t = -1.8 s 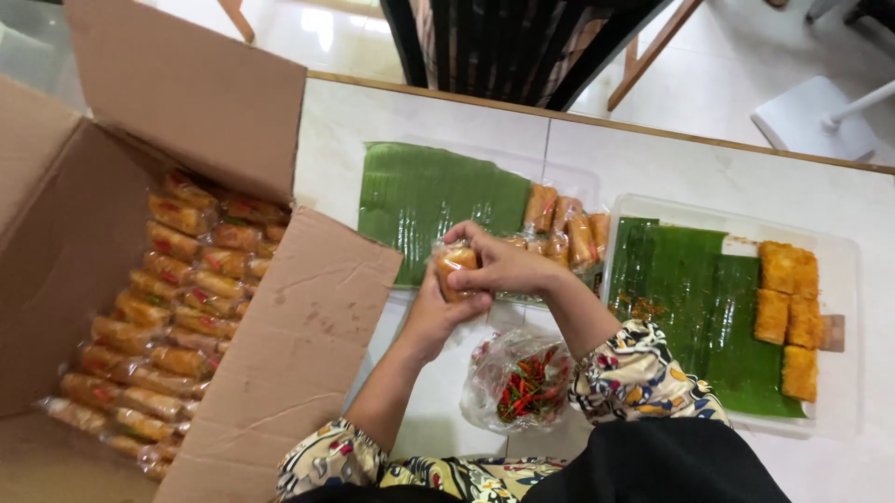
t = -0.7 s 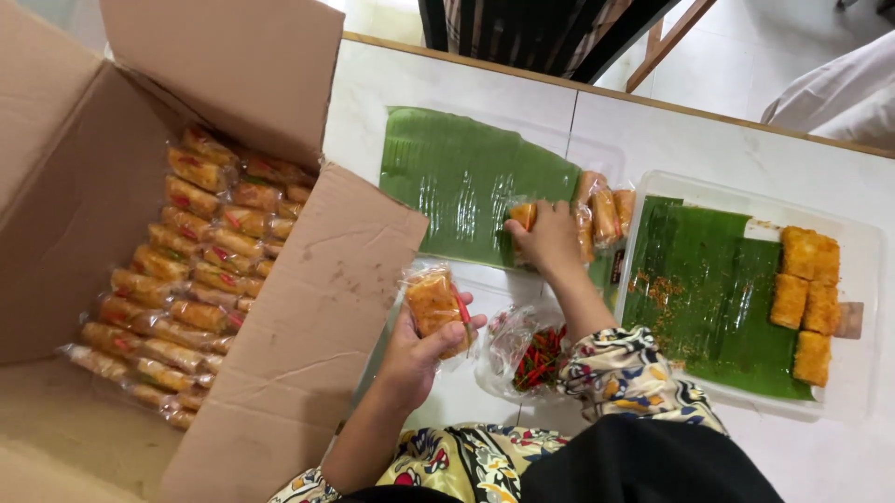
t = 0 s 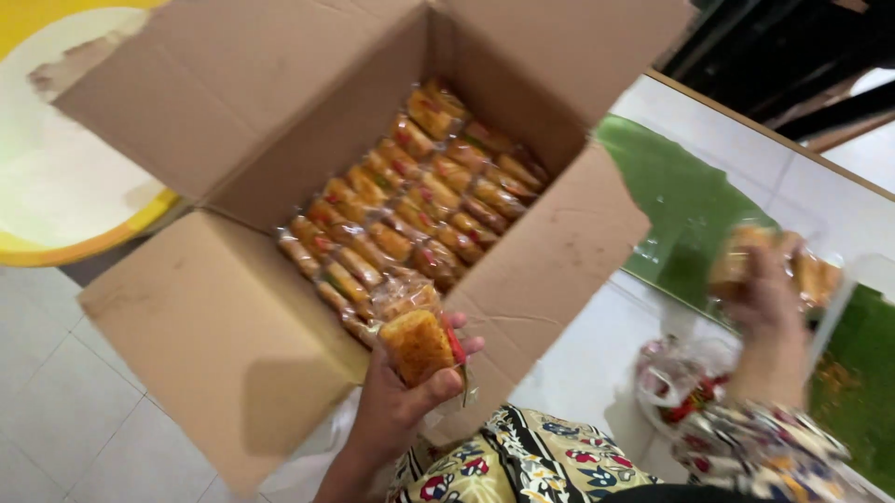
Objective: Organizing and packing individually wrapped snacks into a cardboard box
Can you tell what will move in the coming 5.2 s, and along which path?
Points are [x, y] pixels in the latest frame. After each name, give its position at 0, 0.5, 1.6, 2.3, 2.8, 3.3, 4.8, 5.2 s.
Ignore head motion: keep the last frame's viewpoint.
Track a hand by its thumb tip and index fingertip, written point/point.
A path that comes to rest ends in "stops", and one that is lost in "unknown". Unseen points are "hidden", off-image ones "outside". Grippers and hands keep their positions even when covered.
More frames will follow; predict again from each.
wrapped fried snack with red chili: [417, 342] [381, 341] [336, 317] [351, 163] [369, 160] hidden hidden hidden
wrapped fried snack: [741, 258] [382, 118] [326, 147] hidden hidden hidden hidden hidden
wrapped fried snack with green chili: [750, 289] [750, 289] [750, 289] [750, 289] [750, 289] [750, 289] [685, 260] [686, 283]
wrapped fried snack bunch: [807, 277] [807, 277] [807, 277] [807, 277] [807, 277] [807, 277] [807, 277] [774, 260]
left hand: [460, 374]/[449, 320] [402, 368]/[413, 322] [333, 327]/[356, 285] [361, 334]/[354, 287] [370, 338]/[368, 297] [379, 333]/[371, 293] [771, 274]/[726, 281] [748, 276]/[738, 278]
right hand: [743, 237]/[755, 233] [388, 127]/[397, 116] [334, 358]/[311, 293] [342, 170]/[356, 134] [374, 161]/[382, 160] [415, 167]/[397, 115] [730, 306]/[731, 299] [778, 283]/[807, 278]

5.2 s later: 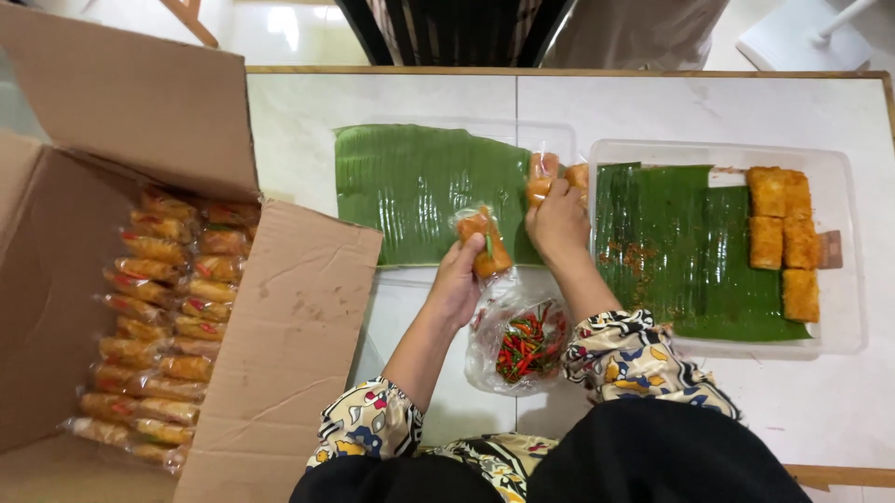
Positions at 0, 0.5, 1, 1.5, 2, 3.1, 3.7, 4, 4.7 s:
wrapped fried snack with green chili: [482, 243] [447, 271] [275, 432] outside outside outside [6, 413] outside hidden
wrapped fried snack bunch: [543, 182] [543, 161] [499, 168] [7, 342] [78, 346] outside hidden hidden hidden
left hand: [482, 235]/[486, 234] [444, 266]/[450, 257] [288, 425]/[299, 379] outside/[142, 478] outside/[161, 473] outside outside outside [292, 462]/[301, 426]
right hand: [538, 209]/[556, 193] [537, 174]/[559, 165] [481, 185]/[499, 171] outside [56, 379]/[65, 333] outside/[15, 501] [42, 415]/[66, 372] [46, 417]/[21, 372] [538, 158]/[534, 154]

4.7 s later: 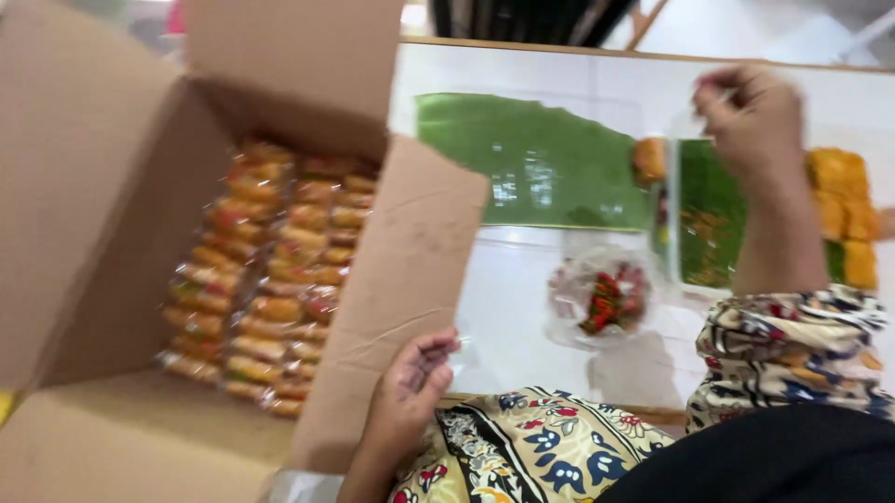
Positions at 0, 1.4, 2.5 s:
wrapped fried snack with red chili: [649, 159] hidden [550, 164]
left hand: [450, 372]/[453, 341] [527, 274]/[508, 249] [608, 424]/[600, 410]
right hand: [701, 90]/[697, 87] [637, 172]/[622, 130] [551, 155]/[558, 141]

